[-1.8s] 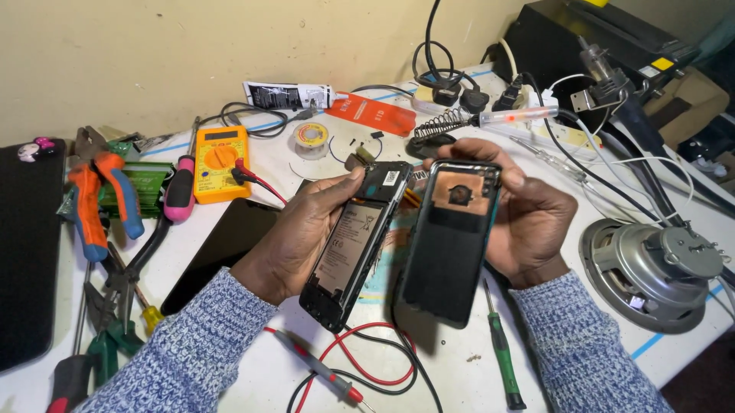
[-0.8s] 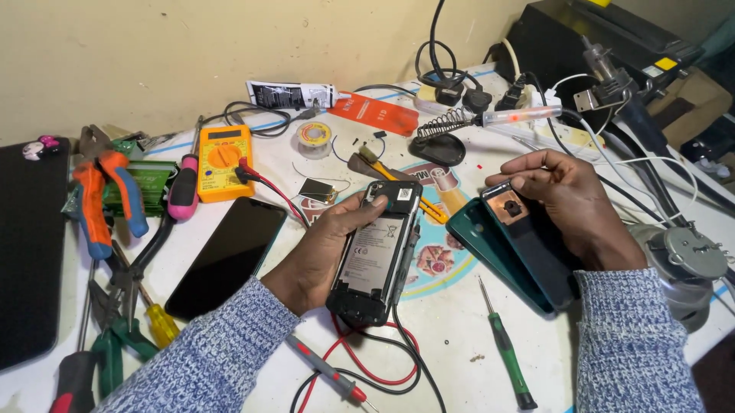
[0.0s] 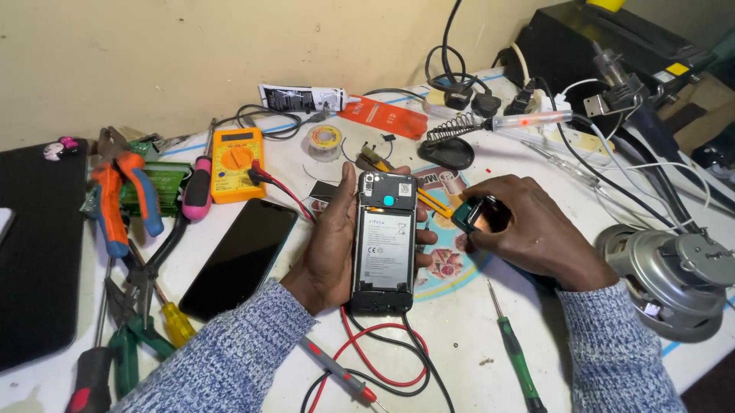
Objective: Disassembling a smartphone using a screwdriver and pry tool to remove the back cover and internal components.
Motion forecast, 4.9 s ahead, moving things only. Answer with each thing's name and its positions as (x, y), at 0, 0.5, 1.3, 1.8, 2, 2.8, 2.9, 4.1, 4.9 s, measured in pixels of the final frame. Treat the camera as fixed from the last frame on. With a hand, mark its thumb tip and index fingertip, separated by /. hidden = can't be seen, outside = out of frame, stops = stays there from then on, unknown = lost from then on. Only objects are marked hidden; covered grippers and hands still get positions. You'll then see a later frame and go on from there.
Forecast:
opened smartphone with exposed battery: (385, 243) (379, 237) (385, 237) (387, 238) (383, 236) (377, 230) (378, 230) (384, 244) (395, 250)
black phone back cover with copper patch: (496, 224) (503, 206) (499, 206) (536, 178) (537, 178) (568, 171) stops
dark green phone case: (473, 220) (491, 213) (493, 211) (529, 178) (529, 178) (551, 198) stops
green and black precision screwdriver: (514, 352) (514, 352) hidden hidden hidden (499, 173) (503, 180) (496, 192) (495, 186)
left hand: (344, 165)/(414, 176) (354, 184)/(410, 192) (362, 173)/(421, 205) (359, 174)/(421, 192) (356, 182)/(418, 200) (358, 168)/(419, 206) (357, 168)/(420, 202) (380, 178)/(416, 223) (386, 179)/(435, 227)
right hand: (463, 241)/(464, 196) (508, 234)/(519, 251) (484, 243)/(519, 186) (515, 194)/(551, 182) (524, 188)/(561, 159) (486, 172)/(487, 162) (485, 176)/(485, 174) (473, 188)/(467, 186) (494, 180)/(485, 183)

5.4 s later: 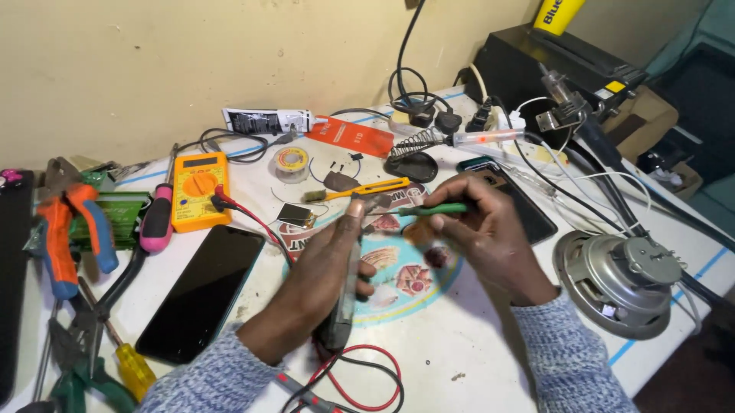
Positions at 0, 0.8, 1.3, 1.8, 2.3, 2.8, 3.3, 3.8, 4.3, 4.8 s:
opened smartphone with exposed battery: (347, 281) (358, 270) (398, 262) (384, 259) (388, 259) (384, 256) (380, 252) (381, 254) (385, 258) (385, 260)
green and black precision screwdriver: (427, 210) (461, 202) (460, 197) (459, 190) (459, 181) (458, 172) (466, 215) (458, 218) (454, 214) (454, 207)
left hand: (354, 204)/(375, 213) (352, 201)/(398, 230) (375, 193)/(437, 235) (359, 205)/(420, 227) (356, 197)/(430, 221) (353, 190)/(421, 216) (346, 189)/(417, 211) (347, 190)/(417, 213) (349, 194)/(415, 239) (353, 193)/(412, 240)
right hand: (430, 217)/(430, 204) (453, 207)/(456, 196) (459, 206)/(450, 181) (422, 177)/(423, 177) (446, 185)/(433, 157) (450, 186)/(445, 152) (465, 211)/(468, 209) (459, 214)/(462, 213) (449, 207)/(449, 218) (456, 205)/(446, 204)

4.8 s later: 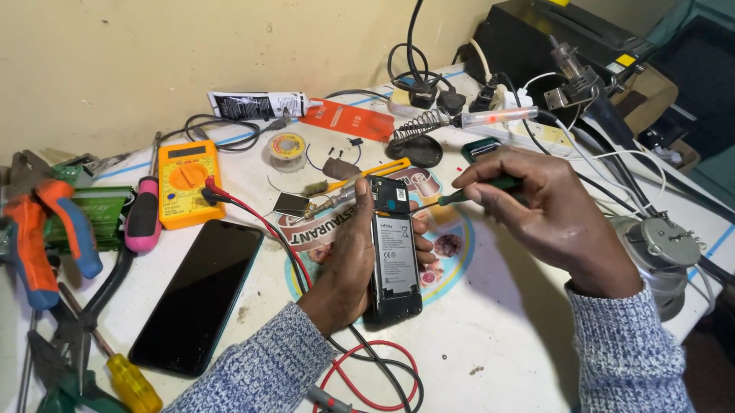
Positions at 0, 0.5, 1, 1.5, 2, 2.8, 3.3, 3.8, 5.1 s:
green and black precision screwdriver: (469, 193) (473, 196) (471, 198) (490, 185) (466, 171) (446, 166) hidden hidden (451, 200)
right hand: (471, 191)/(460, 190) (478, 181)/(471, 199) (477, 192)/(473, 198) (492, 188)/(507, 186) (451, 168)/(443, 153) (443, 167)/(426, 152) (446, 157)/(433, 152) (452, 160)/(446, 174) (453, 198)/(446, 193)

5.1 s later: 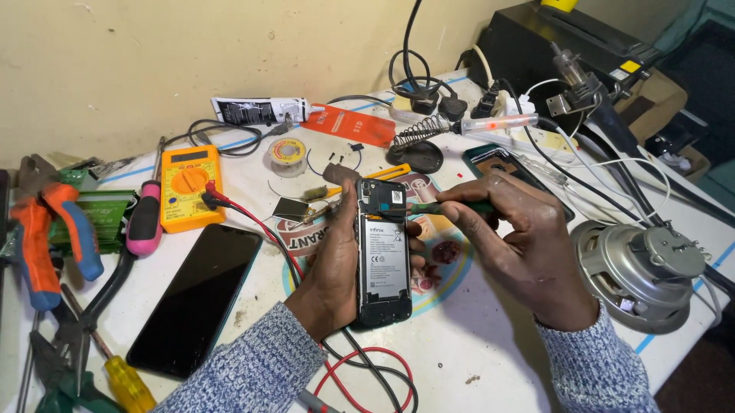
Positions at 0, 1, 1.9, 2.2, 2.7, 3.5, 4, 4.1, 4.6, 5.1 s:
green and black precision screwdriver: (446, 209) (444, 194) (450, 190) (451, 197) (452, 194) (475, 183) (448, 159) (446, 158) (434, 157) (461, 165)
left hand: (342, 181)/(418, 222) (351, 183)/(418, 213) (352, 181)/(408, 218) (354, 182)/(419, 220) (354, 184)/(416, 216) (349, 185)/(413, 213) (348, 181)/(414, 231) (350, 181)/(414, 231) (348, 181)/(417, 232) (340, 181)/(421, 208)
right hand: (446, 207)/(441, 202) (424, 207)/(429, 178) (446, 190)/(451, 187) (446, 186)/(462, 192) (439, 208)/(458, 174) (474, 185)/(464, 162) (456, 163)/(444, 151) (443, 168)/(436, 152) (444, 168)/(440, 167) (454, 179)/(455, 173)

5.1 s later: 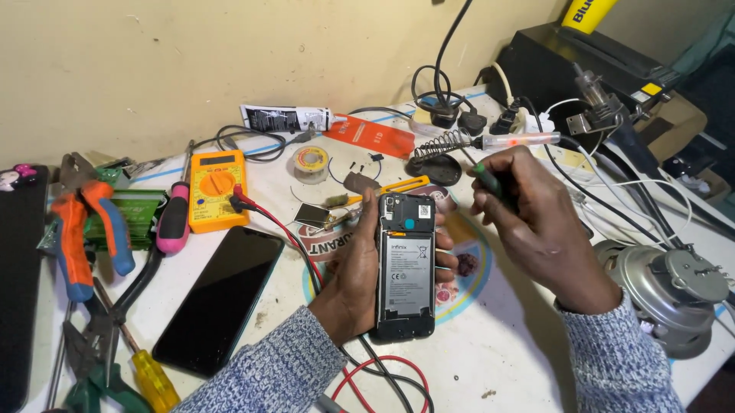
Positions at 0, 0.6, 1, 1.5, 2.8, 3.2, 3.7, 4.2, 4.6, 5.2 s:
green and black precision screwdriver: (487, 179) (492, 197) (480, 199) (480, 193) (474, 178) (473, 182) (485, 183) (488, 191) (475, 181) (466, 174)
left hand: (366, 189)/(444, 219) (361, 193)/(440, 217) (365, 190)/(440, 218) (378, 190)/(444, 234) (378, 190)/(444, 237) (380, 191)/(442, 233) (378, 190)/(444, 244) (375, 193)/(442, 251) (377, 192)/(441, 250) (373, 189)/(441, 222)
right hand: (479, 192)/(481, 187) (485, 193)/(488, 196) (472, 198)/(477, 199) (472, 196)/(472, 188) (472, 182)/(470, 169) (458, 192)/(473, 179) (474, 195)/(480, 181) (497, 200)/(494, 182) (490, 189)/(463, 173) (472, 184)/(462, 191)

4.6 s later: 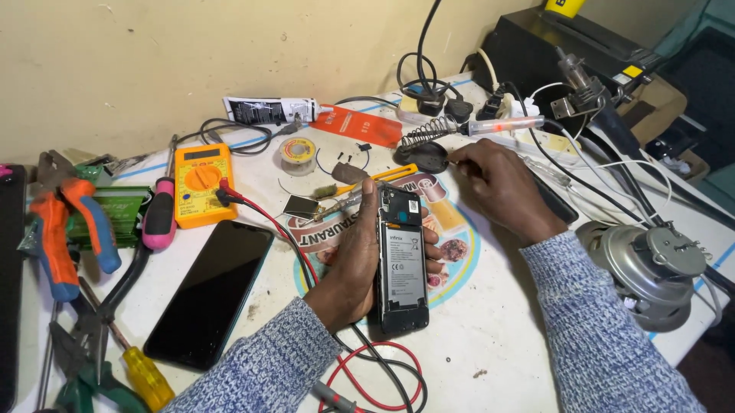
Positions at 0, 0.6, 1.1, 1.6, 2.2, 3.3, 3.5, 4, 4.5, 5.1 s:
green and black precision screwdriver: (463, 168) (453, 161) (457, 185) (448, 199) (446, 200) (443, 183) (445, 188) (452, 187) (459, 184) (488, 172)
left hand: (365, 180)/(430, 236) (361, 178)/(430, 209) (351, 179)/(425, 206) (350, 176)/(425, 208) (354, 176)/(429, 225) (353, 177)/(428, 226) (357, 177)/(431, 223) (359, 176)/(433, 215) (355, 177)/(427, 224) (365, 176)/(438, 212)
right hand: (478, 175)/(451, 160) (459, 171)/(450, 178) (451, 200)/(430, 160) (445, 201)/(440, 193) (438, 206)/(430, 193) (437, 191)/(430, 176) (434, 188)/(433, 186) (433, 194)/(435, 183) (445, 198)/(443, 182) (495, 178)/(477, 161)

